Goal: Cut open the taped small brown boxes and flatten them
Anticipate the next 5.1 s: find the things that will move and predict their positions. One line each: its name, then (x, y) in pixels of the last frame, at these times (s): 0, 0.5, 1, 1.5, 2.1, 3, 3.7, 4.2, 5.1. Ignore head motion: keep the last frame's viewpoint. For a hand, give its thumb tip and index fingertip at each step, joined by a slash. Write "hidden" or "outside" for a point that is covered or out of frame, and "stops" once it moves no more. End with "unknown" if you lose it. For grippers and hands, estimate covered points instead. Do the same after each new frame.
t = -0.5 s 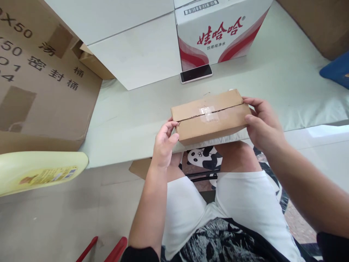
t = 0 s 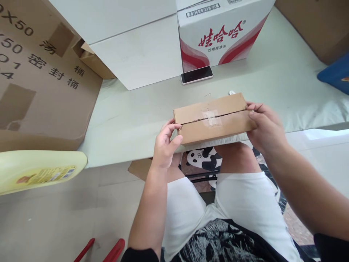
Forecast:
small brown cardboard box: (213, 120) (212, 119) (215, 124) (214, 123) (215, 122) (224, 128) (223, 125) (218, 120) (193, 121)
left hand: (183, 135)/(181, 128) (190, 140)/(183, 125) (196, 131)/(184, 129) (200, 140)/(183, 122) (200, 135)/(184, 120) (200, 152)/(197, 146) (197, 161)/(200, 155) (193, 153)/(195, 139) (160, 138)/(170, 135)
right hand: (245, 115)/(247, 112) (242, 115)/(246, 111) (243, 112)/(257, 124) (248, 110)/(252, 121) (233, 116)/(233, 123) (250, 131)/(237, 146) (239, 126)/(225, 116) (249, 119)/(249, 132) (217, 135)/(222, 112)

